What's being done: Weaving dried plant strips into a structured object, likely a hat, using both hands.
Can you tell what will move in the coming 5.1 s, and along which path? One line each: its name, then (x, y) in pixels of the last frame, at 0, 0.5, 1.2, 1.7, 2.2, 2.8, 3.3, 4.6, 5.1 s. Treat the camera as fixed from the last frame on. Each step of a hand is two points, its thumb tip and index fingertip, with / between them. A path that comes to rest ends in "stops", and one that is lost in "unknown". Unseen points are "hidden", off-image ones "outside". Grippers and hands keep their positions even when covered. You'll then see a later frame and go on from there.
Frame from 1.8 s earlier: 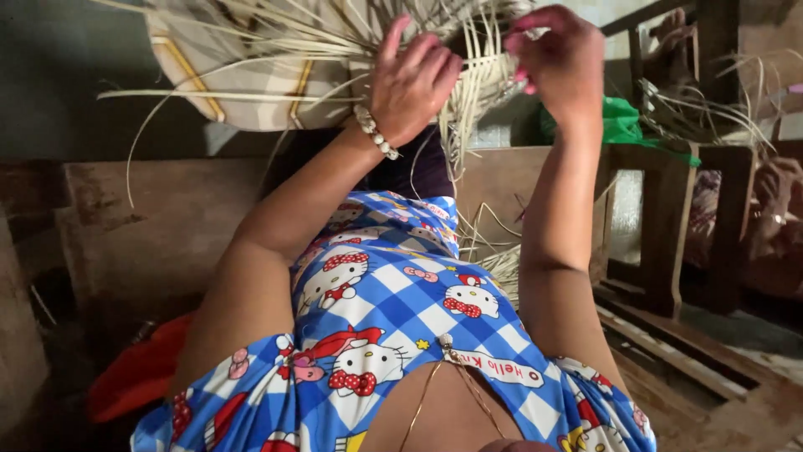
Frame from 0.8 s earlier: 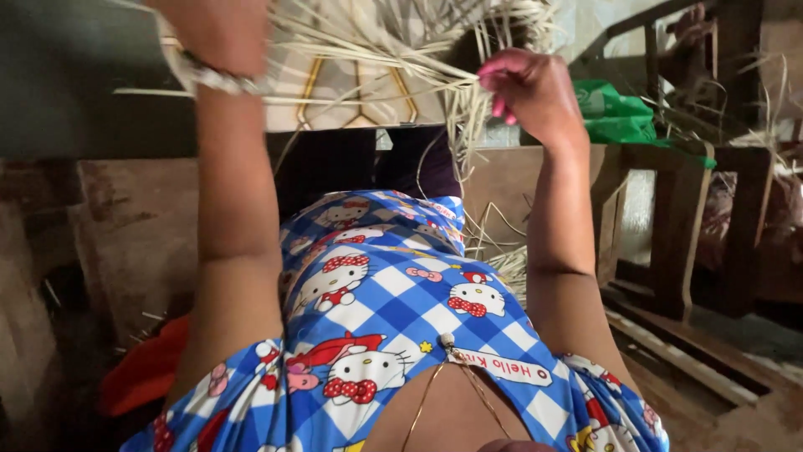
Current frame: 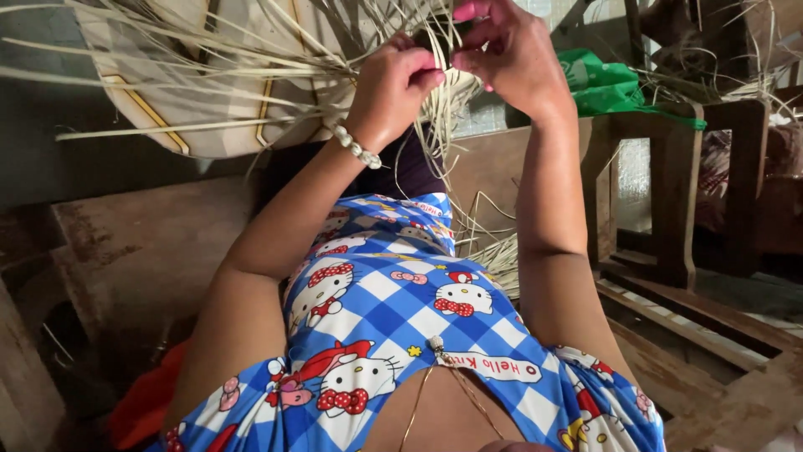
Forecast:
partly woven straw piece with loose strips: (442, 65) (452, 70) (455, 70) (457, 78) (464, 67) (458, 67) (474, 67) (474, 70) (465, 69)
left hand: (443, 77)/(433, 78) (435, 76)/(435, 76) (438, 85)/(438, 85) (450, 90)/(451, 90) (453, 83)/(457, 83) (461, 86)/(461, 88) (459, 85)/(463, 89) (453, 83)/(450, 85) (430, 67)/(428, 70)
right hand: (458, 58)/(460, 20) (461, 47)/(467, 41) (467, 50)/(474, 49) (456, 70)/(468, 66) (484, 46)/(478, 43) (470, 57)/(477, 58) (451, 124)/(457, 125) (513, 68)/(512, 64) unknown

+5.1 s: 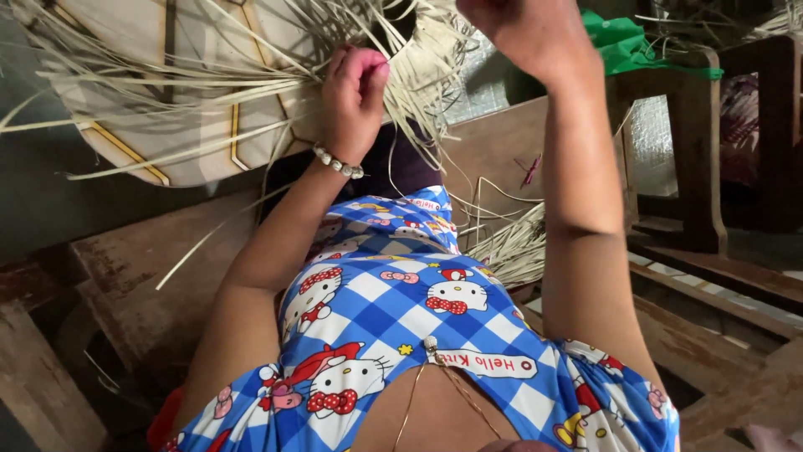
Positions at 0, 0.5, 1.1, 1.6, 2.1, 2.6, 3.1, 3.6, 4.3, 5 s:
partly woven straw piece with loose strips: (420, 60) (412, 63) (414, 56) (413, 57) (420, 42) (420, 60) (417, 70) (416, 71) stops
left hand: (383, 64)/(383, 68) (379, 69)/(381, 64) (372, 72)/(378, 66) (381, 65)/(381, 65) (410, 50)/(406, 28) (410, 55)/(404, 51) (414, 61)/(410, 54) (416, 63)/(401, 67) (417, 44)/(408, 52) (428, 49)/(414, 52)

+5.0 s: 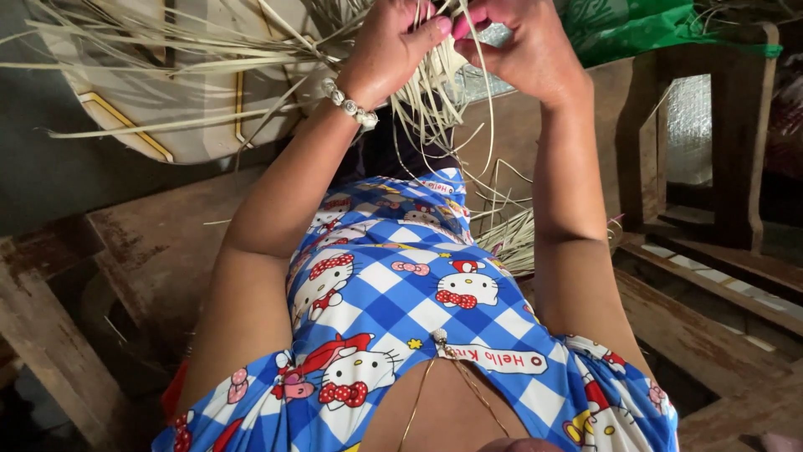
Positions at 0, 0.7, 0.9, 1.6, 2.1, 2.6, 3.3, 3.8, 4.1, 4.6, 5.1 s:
partly woven straw piece with loose strips: (433, 53) (432, 43) (437, 37) (421, 40) (411, 44) (401, 48) (426, 35) (414, 45) (409, 44) (425, 41) (421, 58)
left hand: (451, 23)/(435, 26) outside (424, 19)/(419, 24) (397, 82)/(392, 57) (357, 41)/(354, 35) (340, 64)/(340, 39) (393, 59)/(397, 34) (387, 61)/(376, 33) (406, 66)/(398, 32) (421, 33)/(406, 16) (426, 46)/(427, 46)
right hand: (454, 39)/(459, 34) (423, 89)/(456, 63) (433, 72)/(455, 82) (414, 73)/(442, 88) (400, 93)/(407, 90) (400, 83)/(405, 91) (409, 97)/(411, 79) (439, 57)/(450, 19) (434, 40)/(435, 19) (396, 133)/(412, 74) (446, 49)/(448, 42)

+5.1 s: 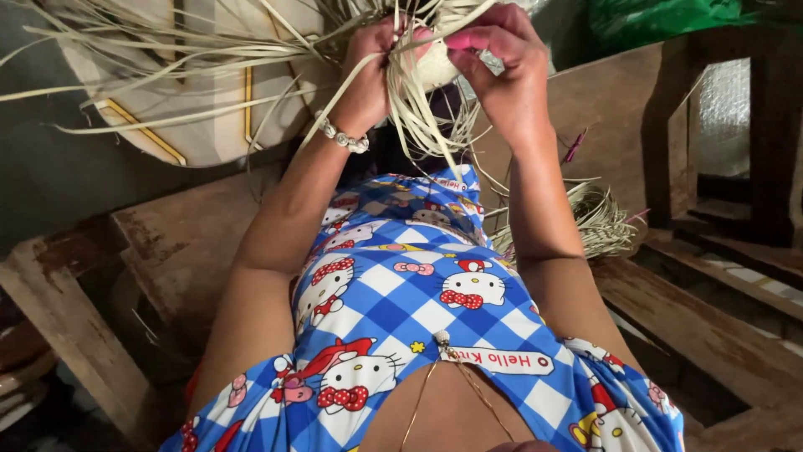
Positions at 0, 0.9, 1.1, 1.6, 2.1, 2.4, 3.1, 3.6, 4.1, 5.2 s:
partly woven straw piece with loose strips: (424, 56) (433, 64) (440, 63) (446, 68) (452, 72) (455, 71) (472, 73) (466, 77) (469, 84) (467, 75)
left hand: (430, 43)/(431, 43) (434, 47)/(428, 67) (446, 38)/(441, 62) (450, 59)/(445, 42) (463, 69)/(453, 40) (475, 77)/(459, 64) (487, 83)/(482, 67) (441, 57)/(453, 69) (476, 83)/(468, 83) (451, 88)/(460, 62)
right hand: (450, 47)/(450, 40) (449, 59)/(453, 49) (456, 58)/(461, 46) (462, 54)/(460, 48) (467, 68)/(469, 63) (468, 78)/(478, 74) (488, 82)/(506, 73) (484, 81)/(491, 73) (481, 92)/(488, 81) (475, 95)/(500, 75)

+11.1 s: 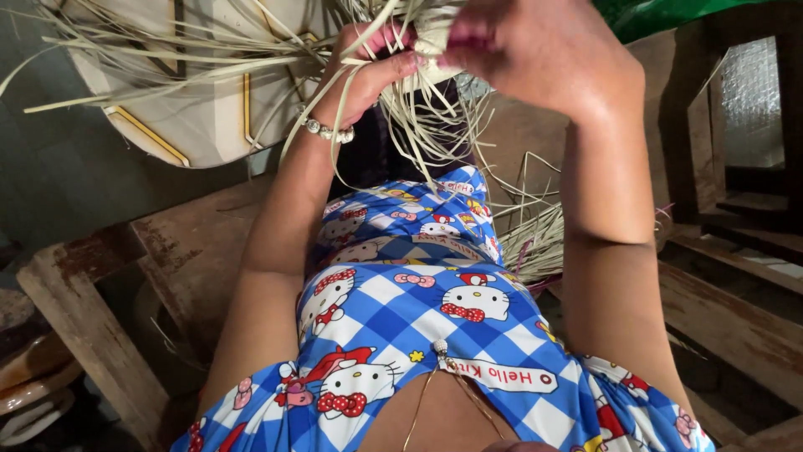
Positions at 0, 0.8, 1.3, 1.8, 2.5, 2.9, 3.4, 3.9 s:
partly woven straw piece with loose strips: (429, 53) (432, 48) (432, 42) (430, 43) (429, 41) (427, 46) (431, 42) (435, 36)
left hand: (422, 58)/(414, 49) (417, 47)/(415, 38) (422, 44)/(413, 24) (406, 33)/(411, 23) (414, 44)/(409, 34) (420, 50)/(413, 37) (423, 49)/(416, 36) (412, 33)/(408, 23)
right hand: (451, 51)/(464, 46) (444, 26)/(446, 11) unknown

